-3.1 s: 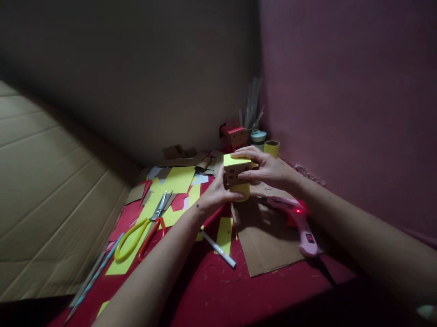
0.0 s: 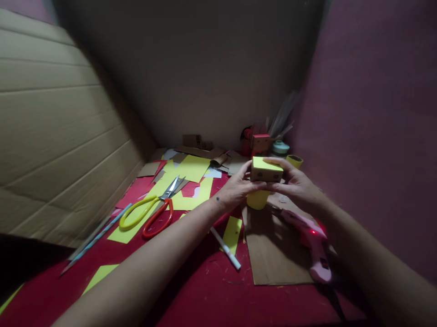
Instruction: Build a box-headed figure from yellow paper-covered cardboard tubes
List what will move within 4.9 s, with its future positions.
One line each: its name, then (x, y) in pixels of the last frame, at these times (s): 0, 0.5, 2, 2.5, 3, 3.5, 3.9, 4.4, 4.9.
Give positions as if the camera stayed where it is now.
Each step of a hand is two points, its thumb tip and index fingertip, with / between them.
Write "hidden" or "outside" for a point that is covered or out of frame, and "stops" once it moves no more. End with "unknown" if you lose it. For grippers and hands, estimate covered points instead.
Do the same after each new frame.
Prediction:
box-headed figure with yellow tube body: (264, 180) (264, 180) (243, 163) (233, 159) (254, 167) (266, 173) (270, 174) stops
left hand: (268, 184)/(264, 162) (268, 187)/(265, 167) (233, 152)/(241, 153) (229, 157)/(244, 158) (249, 158)/(252, 158) (269, 173)/(260, 159) (272, 177)/(265, 162) (263, 195)/(258, 162) (265, 167)/(267, 157)
right hand: (264, 185)/(263, 161) (265, 184)/(269, 152) (273, 177)/(272, 157) (277, 174)/(275, 158) (288, 163)/(283, 157) (299, 156)/(291, 154) (311, 157)/(310, 152) (308, 163)/(302, 156) (293, 162)/(289, 159)

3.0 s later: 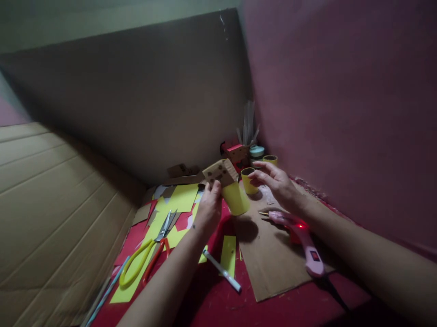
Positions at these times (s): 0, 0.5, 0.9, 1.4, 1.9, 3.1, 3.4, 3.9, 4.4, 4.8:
box-headed figure with yellow tube body: (227, 185) (240, 186) (245, 186) stops
yellow paper-covered cardboard tube: (249, 181) (249, 181) (252, 176) (255, 172) (257, 169) (255, 253) stops
yellow paper-covered cardboard tube: (270, 163) (270, 163) (270, 163) (270, 163) (268, 165) (281, 247) (286, 248) (285, 250) stops
left hand: (220, 179)/(225, 176) (241, 187)/(233, 174) (247, 188)/(239, 175) (245, 207)/(233, 177) (242, 178)/(243, 168) (250, 251)/(256, 253) (251, 266)/(261, 235) (270, 272)/(253, 218) (275, 275)/(244, 213) (270, 276)/(246, 215)
right hand: (254, 172)/(252, 165) (262, 162)/(259, 160) (278, 156)/(277, 151) (280, 161)/(274, 156) (269, 163)/(266, 160) (287, 250)/(283, 253) (290, 260)/(273, 227) (295, 260)/(273, 223) (285, 271)/(270, 220) (294, 269)/(273, 222)

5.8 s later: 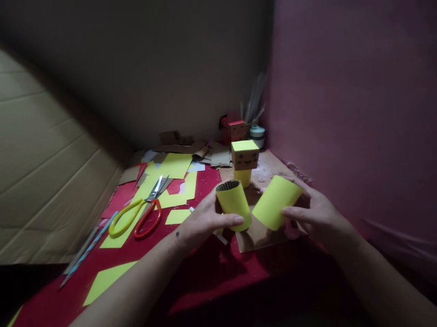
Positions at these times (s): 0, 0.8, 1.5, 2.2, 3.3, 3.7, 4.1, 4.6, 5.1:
yellow paper-covered cardboard tube: (234, 205) (233, 202) (247, 216) (246, 220) stops
yellow paper-covered cardboard tube: (277, 203) (266, 158) (262, 170) (239, 186) (227, 180) (223, 179) (216, 183) (211, 186) (211, 181)
left hand: (248, 221)/(244, 191) (245, 221)/(232, 177) (262, 225)/(252, 188) (240, 210)/(239, 183) (224, 203)/(222, 172) (223, 196)/(216, 169) (219, 194)/(213, 173) (213, 199)/(212, 173) (212, 196)/(206, 166)
right hand: (278, 207)/(274, 178) (272, 156)/(257, 143) (267, 170)/(258, 157) (244, 208)/(249, 147) (264, 163)/(274, 174) (265, 164)/(277, 175) (264, 162)/(267, 176) (223, 193)/(207, 173) (220, 189)/(200, 169)

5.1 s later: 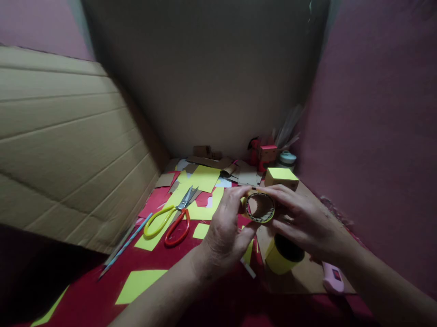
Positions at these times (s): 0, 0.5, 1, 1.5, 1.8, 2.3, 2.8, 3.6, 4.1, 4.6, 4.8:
yellow paper-covered cardboard tube: (283, 254) (283, 254) (283, 254) (283, 254) (283, 254) (283, 254) (273, 227) (237, 191) stops
yellow paper-covered cardboard tube: (259, 206) (264, 206) (262, 209) (266, 214) (285, 218) (353, 224) (369, 254) (407, 298) outside (314, 216) (287, 208)
pink hot glue gun: (332, 274) (332, 274) (332, 274) (332, 274) (332, 274) (332, 274) (332, 274) (350, 248) (345, 263) (248, 209) (247, 202)
left hand: (253, 219)/(256, 191) (268, 222)/(252, 187) (268, 219)/(252, 188) (271, 222)/(256, 190) (265, 216)/(254, 187) (252, 224)/(256, 222) (284, 246)/(270, 202) (351, 267)/(326, 245) (337, 277)/(308, 231) (255, 239)/(255, 231) (253, 220)/(253, 216)
right hand: (267, 216)/(251, 193) (266, 217)/(253, 197) (264, 214)/(250, 191) (265, 219)/(252, 192) (284, 225)/(266, 190) (365, 218)/(329, 189) (376, 242)/(345, 231) (412, 288)/(380, 267) outside (304, 242)/(300, 212) (285, 233)/(275, 203)

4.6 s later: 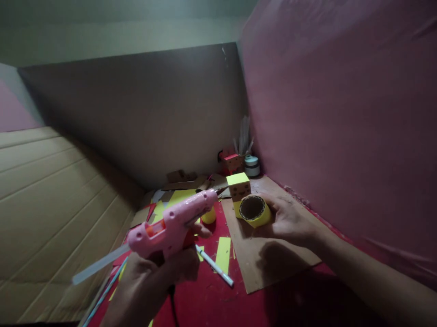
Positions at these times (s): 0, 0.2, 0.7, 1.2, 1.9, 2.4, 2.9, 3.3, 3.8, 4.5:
yellow paper-covered cardboard tube: (255, 212) (239, 212) (243, 227) (243, 228) (242, 228) (242, 226) (243, 226) (244, 224) (245, 221) (247, 217)
pink hot glue gun: (174, 229) (182, 220) (199, 228) stops
left hand: (194, 252)/(202, 244) (202, 234)/(205, 229) (219, 243)/(223, 219) (218, 237)/(224, 219) stops
right hand: (251, 238)/(246, 212) (240, 235)/(229, 211) (248, 249)/(233, 228) (245, 249)/(234, 230) (246, 248)/(231, 227) (248, 246)/(231, 221) (248, 246)/(231, 221) (249, 242)/(233, 218) (249, 237)/(235, 216) (249, 231)/(237, 208)

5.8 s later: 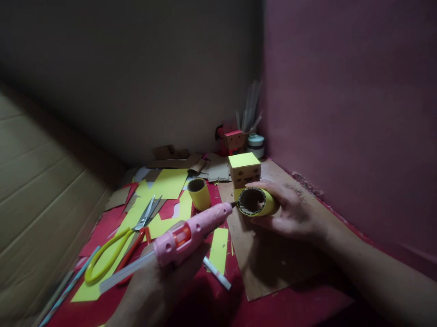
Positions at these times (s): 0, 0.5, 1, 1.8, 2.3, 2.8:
pink hot glue gun: (190, 236) (192, 240) (190, 239) (191, 242) (193, 244) (195, 246)
left hand: (218, 237)/(222, 211) (213, 237)/(221, 213) (212, 238)/(218, 211) (211, 242)/(220, 217) (214, 246)/(225, 220) (212, 253)/(224, 224)
right hand: (254, 218)/(248, 192) (255, 214)/(249, 190) (255, 216)/(249, 191) (255, 214)/(250, 185) stops

